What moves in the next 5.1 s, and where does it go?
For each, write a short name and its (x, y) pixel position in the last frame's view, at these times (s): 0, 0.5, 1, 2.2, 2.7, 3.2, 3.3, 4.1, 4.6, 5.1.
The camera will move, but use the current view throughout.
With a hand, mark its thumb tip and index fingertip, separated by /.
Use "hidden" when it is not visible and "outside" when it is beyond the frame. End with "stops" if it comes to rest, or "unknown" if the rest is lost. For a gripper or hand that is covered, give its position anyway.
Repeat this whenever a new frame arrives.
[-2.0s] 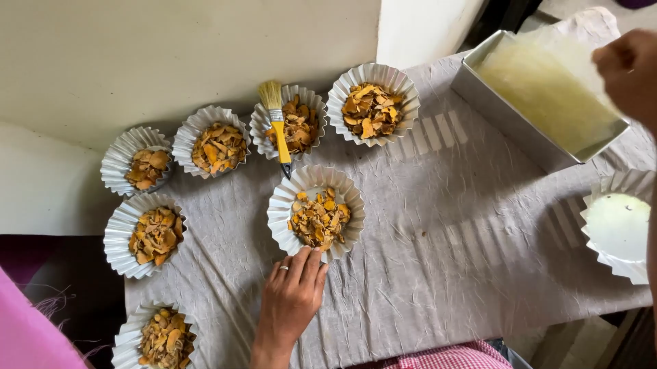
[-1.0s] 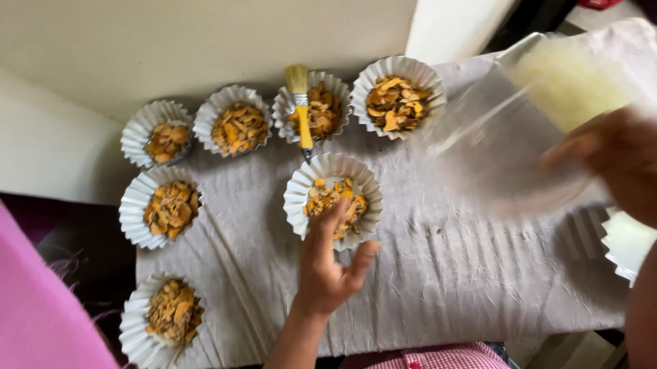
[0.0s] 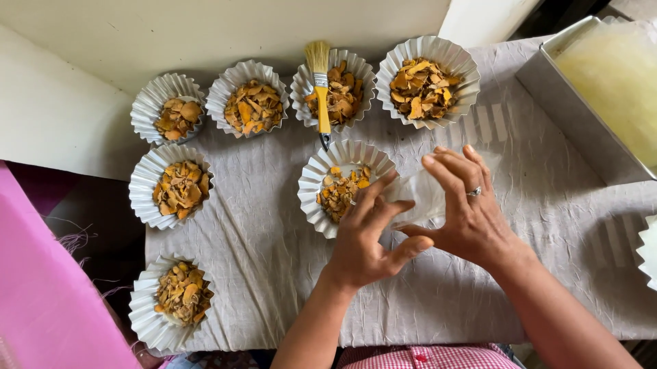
clear plastic pouch: (439, 190) (443, 196) (439, 168) (446, 172) (436, 181) (428, 187) (425, 189) (449, 169) (450, 173) (446, 176)
large fluted metal mold: (346, 189) (346, 189) (348, 189) (367, 192) (362, 193) stops
left hand: (426, 245)/(413, 205) (435, 258)/(423, 192) (359, 224)/(342, 179) (365, 201)/(367, 178) (387, 198)/(379, 184) (378, 194)/(398, 153) (382, 198)/(408, 160) (388, 205)/(383, 175) (376, 215)/(371, 179) (370, 199)/(371, 162)
right hand: (401, 222)/(426, 157) (403, 228)/(417, 178) (417, 207)/(414, 138) (412, 210)/(417, 145) (389, 220)/(398, 158) (392, 219)/(404, 151) (394, 219)/(406, 148) (427, 202)/(451, 129) (420, 206)/(435, 135) (418, 210)/(428, 139)

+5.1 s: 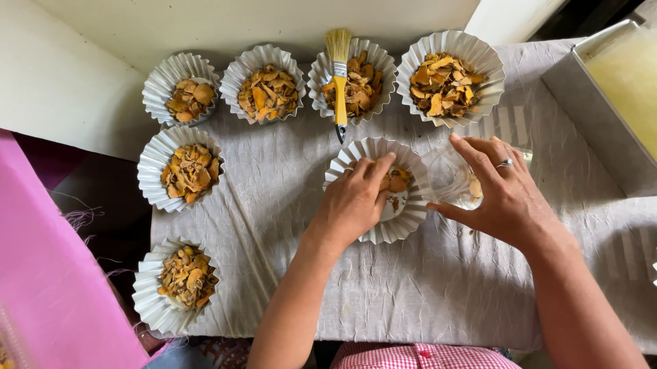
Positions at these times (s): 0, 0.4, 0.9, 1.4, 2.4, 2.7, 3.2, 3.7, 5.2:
clear plastic pouch: (467, 176) (463, 176) (450, 183) (443, 184) (493, 166) (472, 176) (463, 179) (460, 181) (436, 186)
left hand: (384, 195)/(388, 157) (372, 185)/(373, 168) (394, 187)/(394, 168) (401, 187)/(394, 164) (393, 186)/(395, 163) (395, 198)/(388, 188) (361, 208)/(383, 179) (392, 205)/(385, 171) (390, 198)/(395, 175)
right hand: (435, 209)/(453, 137) (430, 212)/(445, 144) (407, 215)/(427, 150) (406, 218)/(424, 151) (458, 206)/(520, 132) (440, 208)/(492, 138) (433, 209)/(477, 141) (436, 211)/(472, 142) (405, 215)/(428, 151)

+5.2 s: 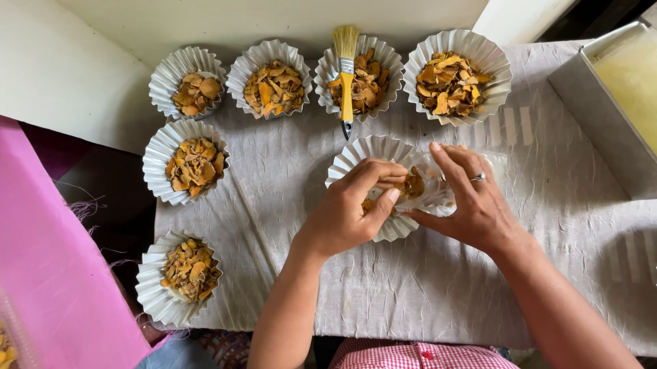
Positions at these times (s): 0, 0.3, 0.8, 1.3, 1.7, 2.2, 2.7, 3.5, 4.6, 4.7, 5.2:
clear plastic pouch: (441, 184) (476, 165) (468, 180) (465, 179) (462, 184) (457, 181) (442, 189) (463, 175) (460, 177) stops
left hand: (396, 195)/(402, 173) (378, 183)/(381, 166) (366, 208)/(376, 190) (394, 197)/(399, 183) (375, 200)/(382, 188) (381, 186)/(384, 172) (415, 195)/(412, 180) (375, 197)/(390, 188) (373, 190)/(390, 179) (370, 191)/(387, 185) (373, 195)/(388, 188)
right hand: (409, 213)/(435, 149) (448, 207)/(501, 132) (441, 210)/(487, 138) (439, 209)/(482, 138) (437, 210)/(475, 144) (430, 214)/(456, 144) (411, 215)/(430, 155) (439, 202)/(482, 132) (436, 206)/(475, 136) stops

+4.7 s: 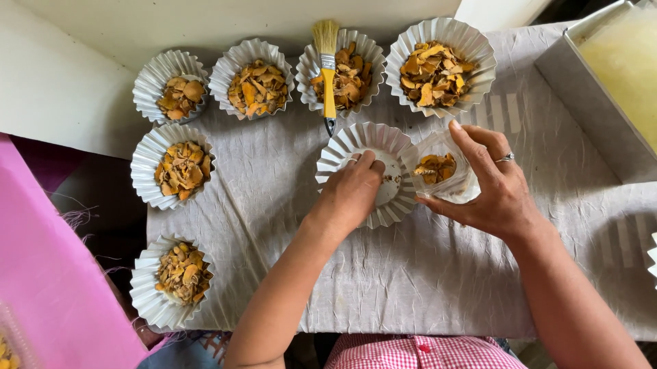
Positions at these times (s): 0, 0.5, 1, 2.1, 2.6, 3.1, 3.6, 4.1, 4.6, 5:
clear plastic pouch: (442, 170) (441, 171) (433, 177) (453, 164) (447, 169) (437, 183) (436, 189) (414, 146) (407, 146) (439, 196)
left hand: (357, 186)/(375, 180) (361, 191)/(375, 183) (410, 179)/(411, 166) (356, 182)/(373, 174) (366, 173)/(371, 170) (415, 180)/(419, 164) (425, 214)/(422, 194) (367, 196)/(376, 167) (374, 199)/(383, 167) (401, 225)/(417, 193)
right hand: (421, 199)/(455, 127) (420, 201)/(453, 130) (411, 209)/(438, 138) (428, 196)/(467, 122) (423, 198)/(458, 126) (409, 213)/(442, 140) (408, 210)/(433, 147) (500, 136)/(502, 122) (465, 147)/(477, 124) (442, 205)/(436, 180)

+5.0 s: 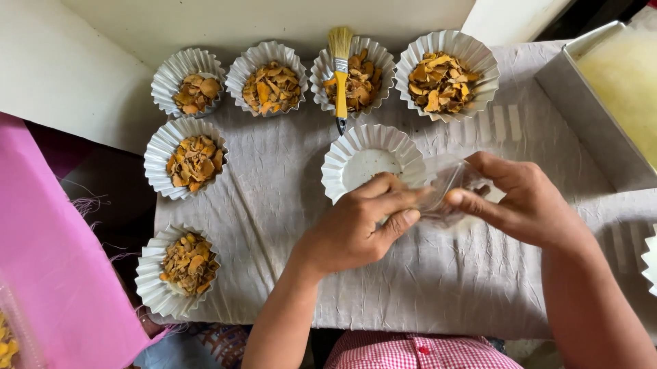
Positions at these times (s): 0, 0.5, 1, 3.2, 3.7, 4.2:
clear plastic pouch: (450, 193) (445, 202) (442, 217) hidden hidden hidden
large fluted metal mold: (373, 173) (373, 173) (373, 173) (421, 184) (476, 176) (476, 176)
left hand: (414, 218)/(429, 189) (416, 220)/(413, 206) (427, 210)/(424, 199) (375, 220)/(382, 211) (421, 220)/(412, 195) (226, 277)/(207, 278)
right hand: (452, 203)/(446, 179) (463, 189)/(452, 193) (444, 206)/(431, 191) unknown

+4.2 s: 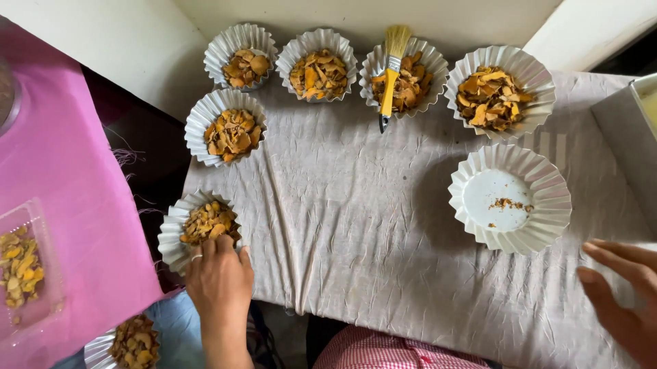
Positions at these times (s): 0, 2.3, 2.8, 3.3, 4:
fluted metal mold of dried slices: (200, 231) (412, 153) stops
fluted metal mold of dried slices: (123, 344) hidden hidden (231, 284) (310, 149)
right hand: (580, 276)/(589, 245) (540, 256)/(540, 240) stops

